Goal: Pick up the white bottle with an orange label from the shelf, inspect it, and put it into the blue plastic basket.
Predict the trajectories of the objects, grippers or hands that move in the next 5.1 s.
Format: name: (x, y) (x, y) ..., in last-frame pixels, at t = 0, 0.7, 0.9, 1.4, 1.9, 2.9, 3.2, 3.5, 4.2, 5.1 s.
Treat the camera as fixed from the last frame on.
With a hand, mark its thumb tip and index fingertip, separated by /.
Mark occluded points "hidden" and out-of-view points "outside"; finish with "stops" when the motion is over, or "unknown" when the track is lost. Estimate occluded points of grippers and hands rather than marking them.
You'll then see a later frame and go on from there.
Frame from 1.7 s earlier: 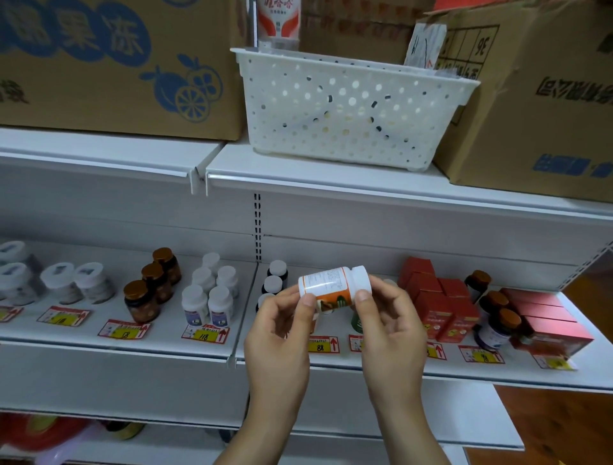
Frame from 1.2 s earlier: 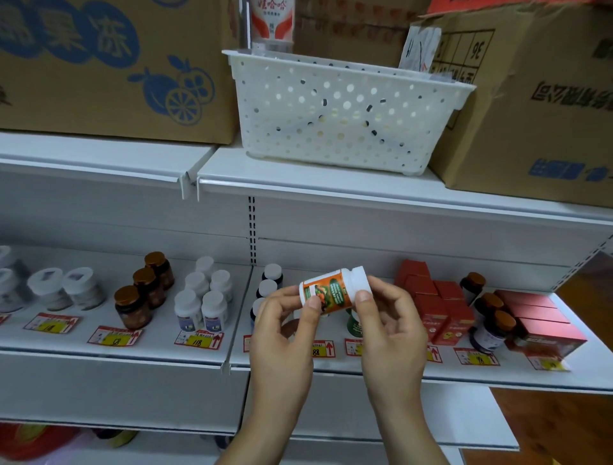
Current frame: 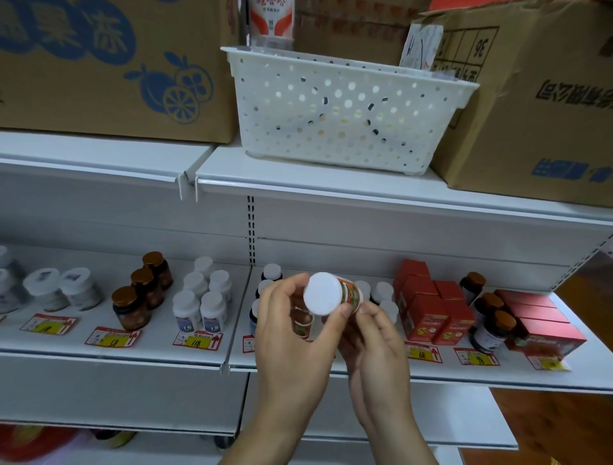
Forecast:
white bottle with orange label: (332, 294) (337, 309) (335, 313) (323, 321) stops
white bottle with orange label: (303, 293) (303, 293) (303, 293) (303, 293) (303, 293) (303, 273) (324, 278) (330, 287) stops
left hand: (347, 305)/(319, 281) (323, 329)/(322, 316) (327, 351)/(321, 333) (318, 375)/(307, 352) (311, 363)/(306, 341) (289, 300)/(295, 305) (304, 295)/(309, 287) (305, 300)/(309, 290) (311, 303)/(311, 288) (312, 307)/(311, 285)
right hand: (357, 308)/(345, 298) (353, 311)/(355, 296) (343, 315)/(344, 301) (331, 320)/(331, 317) (328, 303)/(329, 302) (322, 264)/(320, 259) (356, 271)/(352, 265) (359, 291)/(357, 278) (362, 294)/(362, 283) (339, 292)/(355, 284)

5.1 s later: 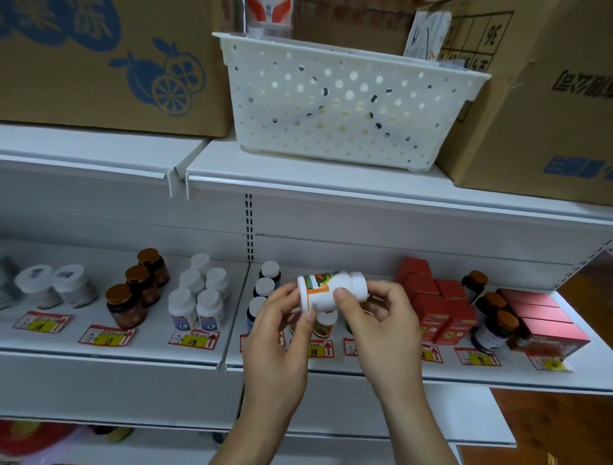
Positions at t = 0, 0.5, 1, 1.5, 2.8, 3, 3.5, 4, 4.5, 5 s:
white bottle with orange label: (331, 290) (321, 284) (315, 280) (313, 277) (322, 280) (324, 279) (335, 288) (373, 306) outside hidden
left hand: (310, 309)/(309, 286) (291, 288)/(302, 295) (289, 286)/(294, 285) (289, 284)/(292, 283) (293, 282)/(304, 281) (313, 285)/(300, 267) (313, 296)/(311, 275) (346, 310)/(349, 312) (537, 461)/outside unknown
right hand: (338, 294)/(355, 285) (332, 298)/(348, 274) (337, 289)/(344, 273) (346, 278)/(342, 276) (342, 283)/(349, 266) (351, 288)/(339, 282) (360, 295)/(361, 282) (403, 312)/(408, 293) outside unknown

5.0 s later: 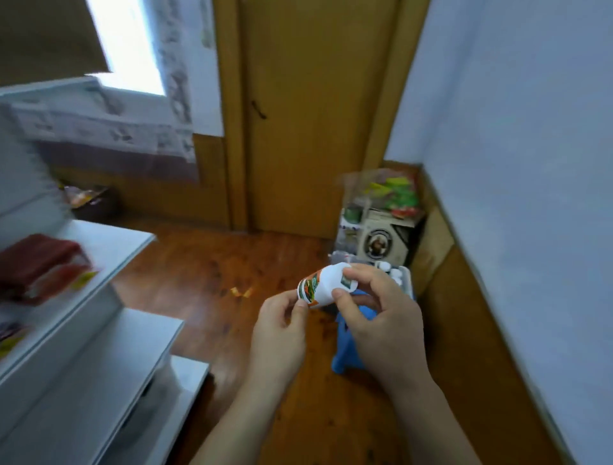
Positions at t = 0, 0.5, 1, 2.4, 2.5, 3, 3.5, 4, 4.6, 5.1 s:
white bottle with orange label: (326, 286) (411, 238) (407, 259) (384, 282) (385, 284) (385, 284) hidden hidden hidden hidden
left hand: (303, 298)/(311, 293) (398, 249)/(398, 244) (396, 247)/(387, 235) (382, 262)/(373, 252) (381, 255)/(371, 247) (363, 206)/(344, 200) (304, 224)/(275, 222) (154, 391)/(63, 413) outside outside
right hand: (338, 292)/(341, 273) (418, 237)/(422, 229) (407, 256)/(410, 252) (388, 279)/(388, 275) (388, 267)/(389, 262) (370, 203)/(370, 191) (313, 211)/(301, 193) (175, 366)/(132, 318) outside outside

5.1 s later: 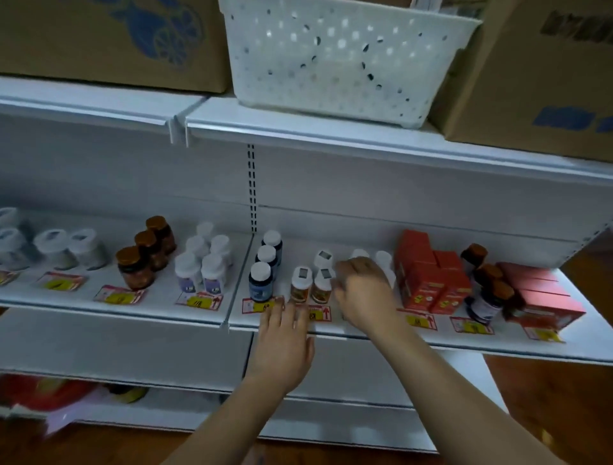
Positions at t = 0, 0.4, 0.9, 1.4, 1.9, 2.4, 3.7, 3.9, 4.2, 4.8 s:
white bottle with orange label: (324, 262) (320, 261) (322, 242) (340, 256) (347, 259) (323, 252) (335, 234) stops
left hand: (308, 343)/(299, 314) (302, 328)/(302, 317) (305, 315)/(302, 307) (321, 268)/(321, 261) (325, 267)/(323, 256) (299, 258)/(301, 250) (314, 237)/(314, 240) (316, 238)/(314, 234) (315, 231)/(313, 226) (316, 231)/(315, 232)
right hand: (339, 287)/(343, 283) (324, 251)/(329, 260) (331, 232)/(333, 233) (369, 242)/(365, 237) (376, 258)/(377, 250) (346, 249)/(348, 241) (361, 233)/(365, 228) (362, 236)/(364, 225) (360, 234)/(364, 225) (357, 234)/(365, 220)

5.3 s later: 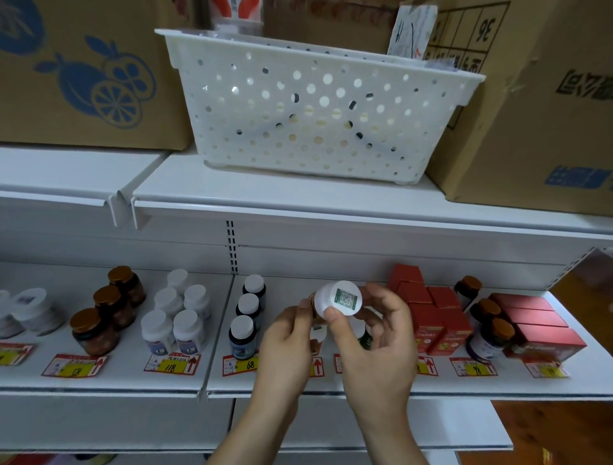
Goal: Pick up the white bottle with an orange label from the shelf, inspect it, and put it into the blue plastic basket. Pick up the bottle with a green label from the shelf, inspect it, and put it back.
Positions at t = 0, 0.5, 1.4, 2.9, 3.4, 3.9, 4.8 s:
white bottle with orange label: (336, 300) (333, 292) (377, 326) hidden hidden outside outside
left hand: (304, 298)/(326, 302) (328, 301)/(308, 282) (357, 340)/(356, 322) unknown
right hand: (323, 307)/(362, 286) (361, 308)/(354, 294) (393, 345)/(414, 315) unknown

